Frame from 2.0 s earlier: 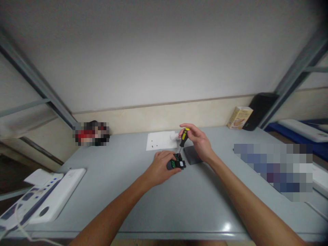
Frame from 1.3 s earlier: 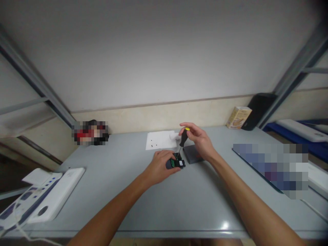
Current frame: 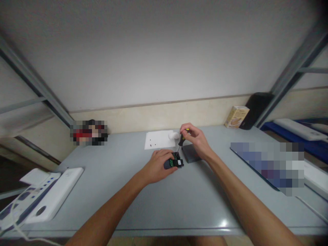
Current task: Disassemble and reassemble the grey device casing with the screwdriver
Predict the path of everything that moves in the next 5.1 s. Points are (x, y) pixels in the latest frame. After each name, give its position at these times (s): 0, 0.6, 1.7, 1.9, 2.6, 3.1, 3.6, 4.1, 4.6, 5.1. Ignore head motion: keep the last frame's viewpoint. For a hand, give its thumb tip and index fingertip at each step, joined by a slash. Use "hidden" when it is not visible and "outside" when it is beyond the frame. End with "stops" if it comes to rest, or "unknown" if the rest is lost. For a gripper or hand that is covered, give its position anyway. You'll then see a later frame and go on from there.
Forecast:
left hand: (177, 169)/(175, 163) (177, 169)/(174, 163) (175, 164)/(175, 155) (173, 162)/(174, 156) (169, 160)/(174, 157) stops
right hand: (183, 130)/(181, 133) (184, 132)/(179, 128) (178, 135)/(179, 131) stops

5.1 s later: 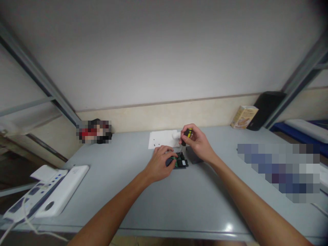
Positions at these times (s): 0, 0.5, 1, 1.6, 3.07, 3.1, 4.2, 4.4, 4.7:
black and yellow screwdriver: (186, 137) (186, 137) (188, 135) (199, 131) (183, 139) (183, 139) (177, 144) stops
grey casing base: (175, 161) (175, 161) (175, 161) (173, 161) (176, 167) stops
green circuit board: (179, 161) (179, 161) (179, 160) (176, 160) (180, 167) stops
tiny black screw: hidden hidden (176, 154) (169, 141) stops
left hand: (174, 161)/(178, 158) (174, 160)/(178, 158) (175, 157)/(176, 157) (168, 140)/(168, 141) (168, 174)/(171, 154) (168, 174)/(171, 154) (169, 176)/(172, 156) (171, 175)/(173, 157) (173, 175)/(174, 160)
right hand: (182, 136)/(184, 132) (182, 136)/(184, 132) (186, 131)/(190, 127) (199, 124)/(204, 120) (180, 137)/(184, 132) (180, 137)/(183, 132) (174, 138)/(173, 137) (177, 136)/(171, 132) (176, 135)/(173, 134)

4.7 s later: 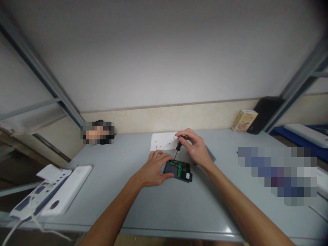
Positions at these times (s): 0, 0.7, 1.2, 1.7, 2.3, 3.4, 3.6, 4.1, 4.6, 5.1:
black and yellow screwdriver: (179, 145) (180, 145) (180, 145) (181, 142) (182, 145) (182, 144) (181, 144) (181, 142) (184, 139) (188, 137)
left hand: (175, 177)/(176, 162) (176, 178)/(175, 162) (176, 177)/(176, 162) (176, 177)/(176, 162) (175, 177)/(176, 162) (175, 177)/(176, 163) (175, 177)/(176, 163) (175, 178)/(175, 162) (172, 162)/(174, 159) (173, 158)/(172, 155)
right hand: (179, 138)/(176, 137) (180, 138)/(177, 137) (180, 137)/(177, 137) (183, 135)/(177, 134) (181, 137)/(180, 138) (182, 137)/(180, 136) (183, 137)/(178, 135) (182, 138)/(179, 133) (189, 132)/(186, 129) (193, 130)/(191, 127)

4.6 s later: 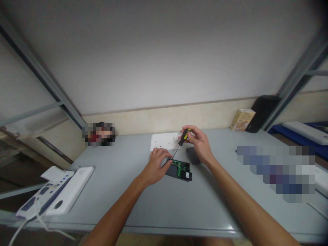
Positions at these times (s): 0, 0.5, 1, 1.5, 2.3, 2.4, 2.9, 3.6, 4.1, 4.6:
black and yellow screwdriver: (182, 139) (186, 137) (194, 136) (209, 134) (204, 183) (205, 187) (205, 161) stops
grey casing base: (177, 169) (177, 169) (177, 169) (177, 169) (167, 162) (166, 161) (169, 161) stops
green circuit board: (181, 169) (181, 169) (181, 169) (181, 169) (186, 177) (187, 181) (190, 182) stops
tiny black screw: (172, 159) (172, 155) (173, 143) stops
left hand: (171, 161)/(173, 158) (172, 157)/(172, 155) (173, 144)/(173, 144) (172, 152)/(173, 147) (161, 172)/(160, 155) (160, 170)/(161, 153) (164, 170)/(163, 152) (162, 169)/(160, 151) stops
right hand: (186, 132)/(184, 129) (191, 129)/(188, 127) (199, 128)/(196, 125) (208, 124)/(202, 124) (193, 186)/(185, 179) (196, 194)/(187, 187) (196, 157)/(191, 155) (194, 162)/(188, 157) (195, 162)/(189, 160) (197, 163)/(191, 162)

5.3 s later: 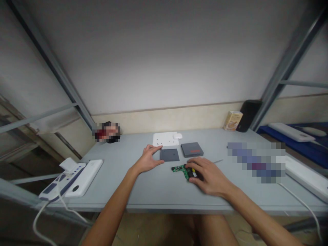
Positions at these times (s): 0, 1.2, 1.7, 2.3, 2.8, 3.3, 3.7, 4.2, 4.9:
black and yellow screwdriver: (200, 170) (185, 156) (184, 156) (184, 157) (189, 128) (185, 134) stops
green circuit board: (186, 172) (172, 157) (172, 157) (172, 157) stops
left hand: (163, 162)/(162, 146) (163, 164)/(163, 149) (164, 166)/(164, 150) (165, 166)/(165, 149) (167, 171)/(166, 151) (169, 141)/(169, 139) (170, 144)/(170, 144) stops
right hand: (190, 179)/(185, 168) (173, 164)/(175, 159) (173, 162)/(174, 158) (173, 164)/(175, 160) (194, 118)/(189, 121) (185, 128)/(185, 132) (187, 126)/(185, 132) (188, 125)/(185, 131) (190, 124)/(186, 131)

